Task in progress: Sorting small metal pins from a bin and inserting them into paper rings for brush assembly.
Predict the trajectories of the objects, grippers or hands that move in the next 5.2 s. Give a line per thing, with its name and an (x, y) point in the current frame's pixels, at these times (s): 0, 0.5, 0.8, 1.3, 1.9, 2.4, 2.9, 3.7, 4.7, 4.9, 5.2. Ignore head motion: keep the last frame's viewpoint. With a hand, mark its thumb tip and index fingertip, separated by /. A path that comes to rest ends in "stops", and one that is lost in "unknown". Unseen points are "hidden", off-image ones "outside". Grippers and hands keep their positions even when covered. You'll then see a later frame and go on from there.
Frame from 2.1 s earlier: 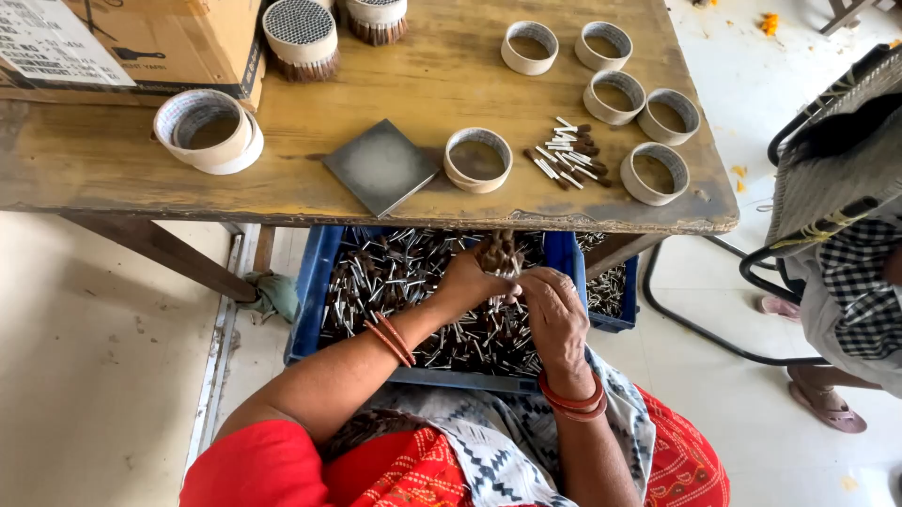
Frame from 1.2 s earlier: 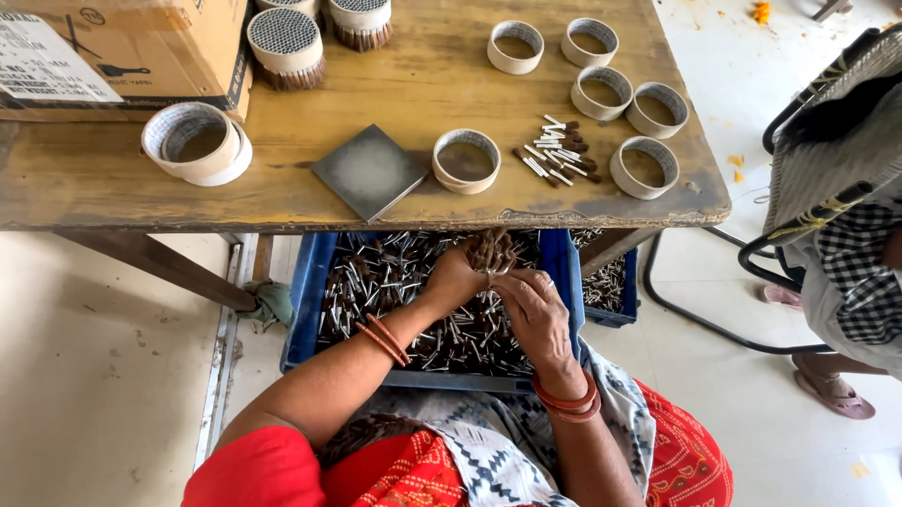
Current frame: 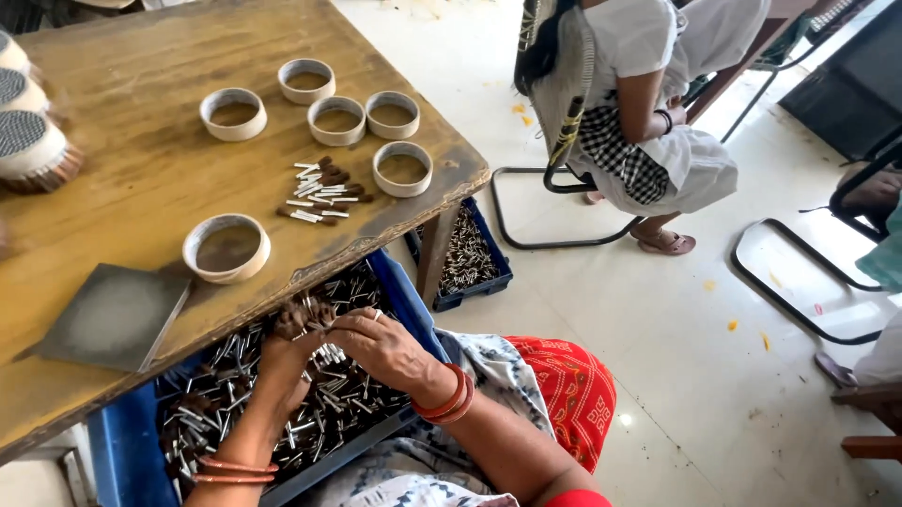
bundle of brown-bristled metal pins: (309, 327) (309, 328) (312, 332) (315, 331) (322, 364) (318, 350) (343, 342) (298, 341) (323, 349) (334, 334) (339, 324)
left hand: (325, 330)/(323, 309) (325, 324)/(317, 310) (328, 325)/(323, 317) (337, 333)/(328, 318) (341, 360)/(342, 330) (346, 363)/(344, 329) (361, 360)/(358, 335) (299, 318)/(306, 318) (351, 356)/(348, 320) (343, 351)/(344, 329) (361, 341)/(357, 319)
right hand: (346, 349)/(326, 336) (332, 342)/(331, 309) (342, 334)/(337, 316) (346, 335)/(343, 318) (328, 400)/(312, 319) (328, 388)/(306, 322) (347, 326)/(344, 317) (337, 376)/(318, 363) (336, 382)/(306, 322) (331, 354)/(320, 314) (363, 307)/(361, 303)

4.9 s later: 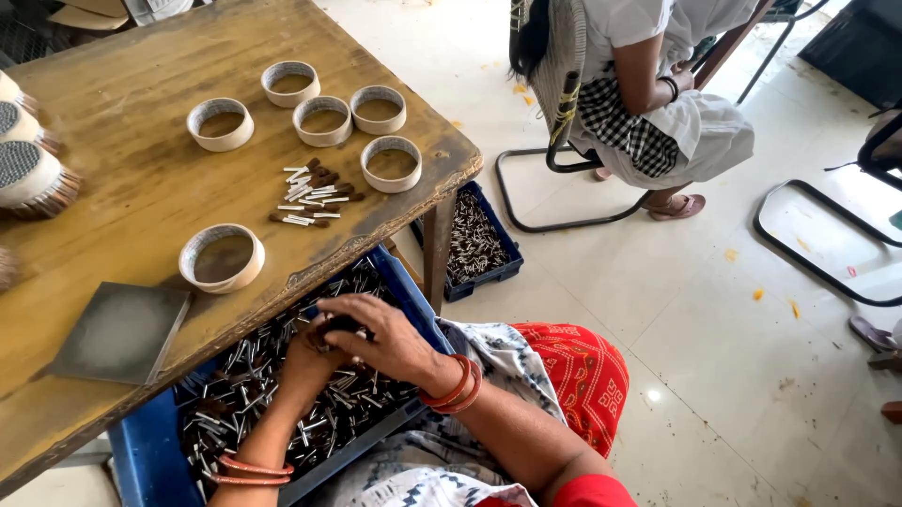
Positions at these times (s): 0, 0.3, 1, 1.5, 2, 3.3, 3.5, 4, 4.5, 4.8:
bundle of brown-bristled metal pins: (333, 335) (337, 325) (350, 328) (341, 321) (345, 347) (321, 348) (315, 345) (314, 332) (308, 336) (324, 333)
left hand: (346, 350)/(346, 329) (361, 340)/(356, 318) (362, 352)/(336, 288) (356, 342)/(310, 285) (355, 352)/(318, 282) (353, 352)/(361, 330) (346, 336)/(353, 321) (322, 319)/(327, 316) (319, 315)/(332, 308) (332, 320)/(338, 314)
right hand: (327, 356)/(313, 317) (358, 307)/(356, 303) (353, 309)/(350, 301) (338, 321)/(332, 298) (341, 325)/(337, 317) (318, 378)/(287, 329) (314, 380)/(279, 327) (319, 346)/(313, 334) (311, 368)/(294, 364) (337, 323)/(336, 316)

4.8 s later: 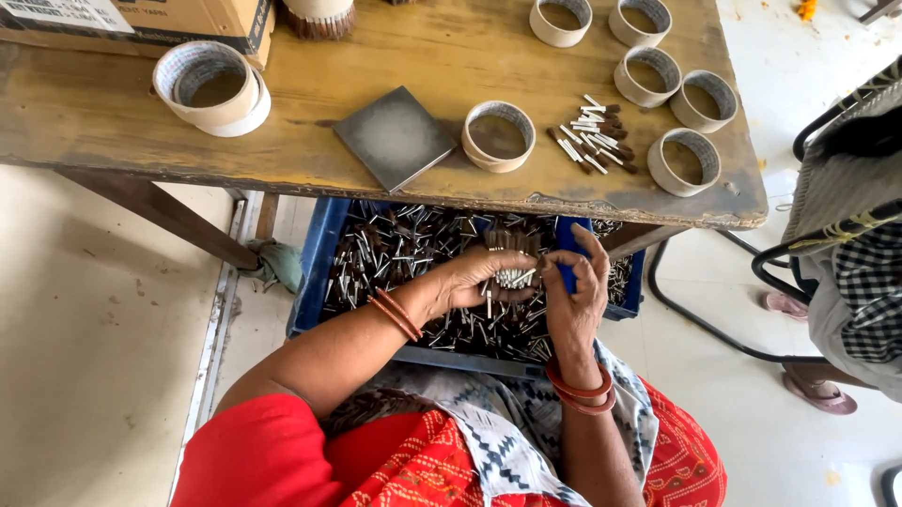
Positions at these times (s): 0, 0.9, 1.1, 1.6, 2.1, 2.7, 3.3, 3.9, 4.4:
bundle of brown-bristled metal pins: (513, 261) (499, 245) (504, 253) (519, 271) (514, 278) (513, 280) (536, 268) (531, 292) (504, 250)
left hand: (530, 257)/(534, 255) (518, 237)/(518, 234) (516, 235)/(523, 238) (537, 274)/(542, 264) (530, 288)/(540, 273) (528, 289)/(536, 283) (529, 288)/(530, 230) (532, 306)/(557, 232) (522, 246)/(525, 242)
right hand: (542, 266)/(547, 259) (535, 280)/(521, 252) (502, 291)/(495, 273) (545, 268)/(548, 264) (494, 297)/(517, 234) (491, 306)/(514, 233) (528, 276)/(542, 241) (537, 269)/(535, 262) (525, 273)/(527, 256)

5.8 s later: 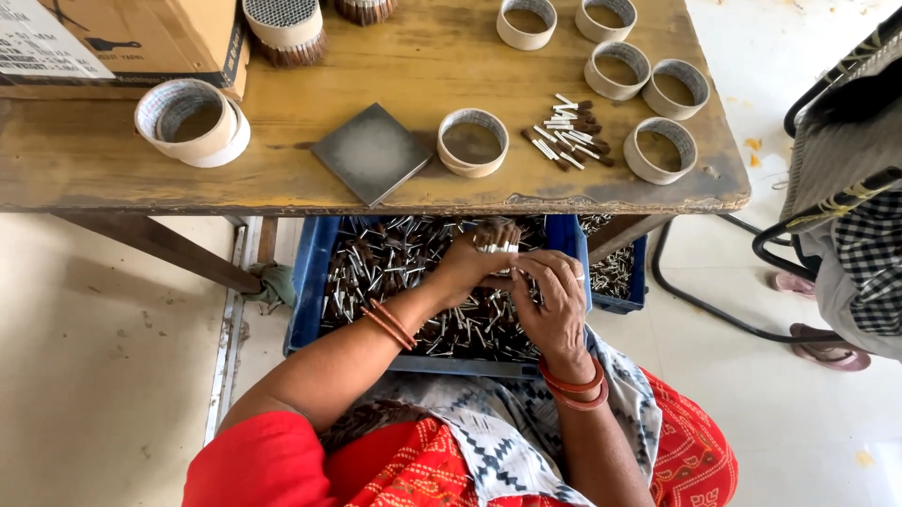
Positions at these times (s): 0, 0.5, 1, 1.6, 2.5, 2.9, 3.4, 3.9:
bundle of brown-bristled metal pins: (498, 245) (509, 269) (498, 265) (485, 260) (509, 282) (503, 266) (485, 267) (488, 288)
left hand: (516, 255)/(515, 237) (502, 277)/(502, 251) (495, 275)/(493, 246) (488, 261)/(489, 244) (502, 305)/(523, 258) (493, 298)/(493, 233) (483, 296)/(482, 276) (491, 298)/(500, 280)
right hand: (518, 274)/(518, 261) (508, 295)/(513, 278) (508, 304)/(503, 286) (510, 299)/(529, 278) (502, 297)/(512, 281) (499, 304)/(502, 290) (523, 295)/(534, 286) (488, 333)/(513, 266)

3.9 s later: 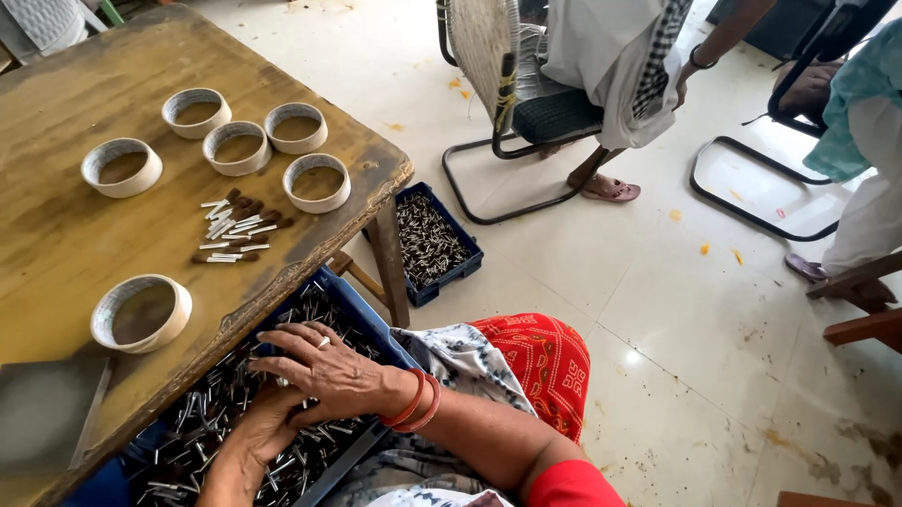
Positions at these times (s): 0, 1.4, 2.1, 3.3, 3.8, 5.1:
bundle of brown-bristled metal pins: (282, 383) (306, 367) (107, 282) (120, 291) stops
handful of brown-bristled metal pins: hidden hidden hidden hidden (325, 357) (266, 381)
beige paper ring: (141, 313) (141, 313) (139, 287) (144, 307) stops
left hand: (307, 379)/(308, 356) (299, 390)/(260, 328) (164, 320)/outside (329, 433)/(350, 340) (324, 386)/(310, 374) (270, 339)/(297, 343)
right hand: (295, 427)/(253, 364) (295, 343)/(306, 351) (90, 277)/(87, 267) (355, 269)/(335, 287) (328, 281)/(319, 293) (270, 362)/(255, 357)

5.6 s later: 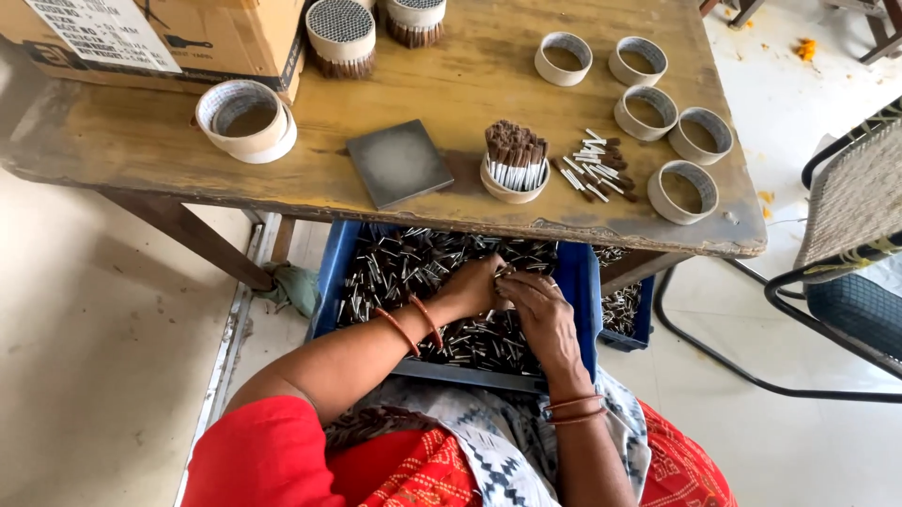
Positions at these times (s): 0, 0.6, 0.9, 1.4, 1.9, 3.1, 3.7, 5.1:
handful of brown-bristled metal pins: (502, 282) (507, 268) (513, 284) (521, 276) (507, 278) (504, 296) (508, 287) (496, 305)
left hand: (510, 303)/(504, 282) (524, 292)/(519, 267) (522, 310)/(519, 292) (517, 300)/(516, 277) (521, 287)/(521, 287) (514, 309)/(507, 296) (518, 261)/(525, 274) (503, 298)/(507, 297)
right hand: (512, 295)/(505, 279) (537, 280)/(539, 266) (533, 289)/(530, 277) (527, 284)/(536, 265) (549, 289)/(541, 275) (514, 299)/(505, 283) (534, 285)/(530, 270) (529, 304)/(526, 275)

